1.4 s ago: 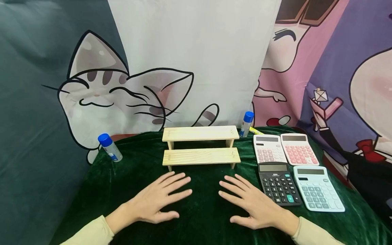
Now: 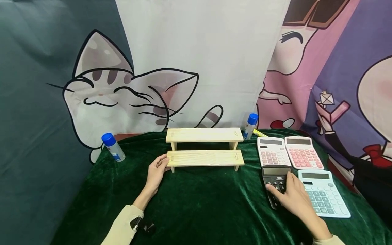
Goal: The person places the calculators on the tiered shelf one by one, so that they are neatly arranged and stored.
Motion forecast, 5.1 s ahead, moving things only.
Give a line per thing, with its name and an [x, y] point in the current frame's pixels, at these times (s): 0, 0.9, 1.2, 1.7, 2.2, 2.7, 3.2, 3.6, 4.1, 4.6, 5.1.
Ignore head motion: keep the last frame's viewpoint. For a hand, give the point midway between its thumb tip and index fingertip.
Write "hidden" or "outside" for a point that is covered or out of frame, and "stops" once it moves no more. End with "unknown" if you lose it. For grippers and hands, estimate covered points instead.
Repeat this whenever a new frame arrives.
black calculator: [279, 185] [278, 181] [275, 172] [255, 148] [230, 136] [202, 129] [195, 129] [194, 130] [196, 131] [194, 131] [190, 132]
right hand: [279, 178] [279, 186] [274, 176] [254, 152] [229, 141] [201, 133] [191, 132] [192, 130] [203, 138] [201, 141] [195, 143]

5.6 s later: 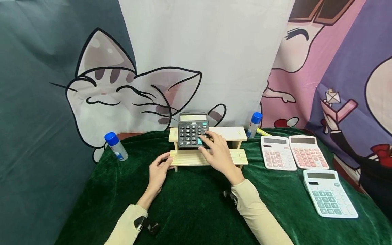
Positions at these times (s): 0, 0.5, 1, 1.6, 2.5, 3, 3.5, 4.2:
white calculator with pale pink keys: [278, 153] [278, 153] [278, 153] [277, 152] [277, 149] [280, 139] [275, 127] [237, 134]
right hand: [199, 142] [204, 140] [243, 136] [275, 150] [276, 154] [278, 143] [275, 133] [237, 141]

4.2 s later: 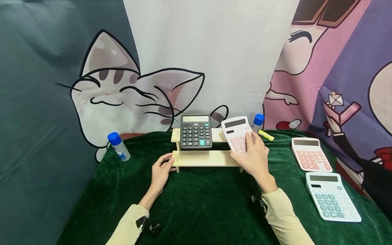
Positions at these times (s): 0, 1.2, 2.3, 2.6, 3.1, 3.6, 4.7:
white calculator with pale pink keys: [239, 135] [233, 135] [227, 133] stops
right hand: [239, 142] [244, 146] [235, 147] [234, 145] [234, 143] [235, 143] [277, 145]

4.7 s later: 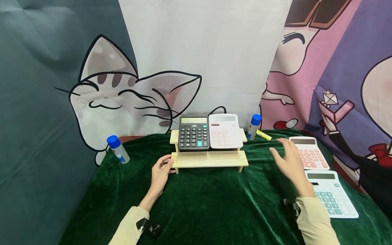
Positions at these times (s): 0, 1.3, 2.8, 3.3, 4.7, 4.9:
light blue calculator: [331, 194] [326, 192] [267, 172] [241, 173] [210, 165] [209, 164]
right hand: [274, 144] [327, 192] [265, 170] [238, 170] [222, 167] [222, 167]

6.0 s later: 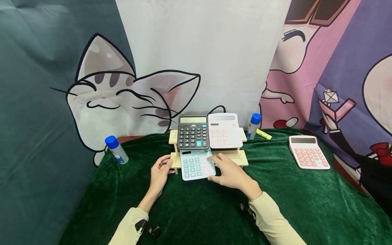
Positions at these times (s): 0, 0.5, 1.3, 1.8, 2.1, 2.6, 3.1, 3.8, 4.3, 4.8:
pink calculator: [309, 152] [309, 152] [309, 152] [309, 152] [309, 152] [309, 152] [308, 151] [308, 152] [307, 150] [307, 139]
right hand: [208, 170] [204, 169] [202, 168] [234, 152] [266, 144] [296, 145] [311, 156] [313, 160] [312, 158] [311, 146]

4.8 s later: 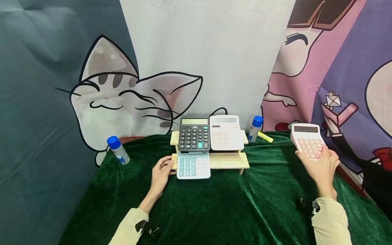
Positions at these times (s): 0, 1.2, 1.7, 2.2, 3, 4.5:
pink calculator: [309, 142] [265, 134] [237, 156] [228, 174] [236, 167] [227, 165]
right hand: [313, 149] [271, 143] [245, 164] [236, 181] [242, 174] [234, 175]

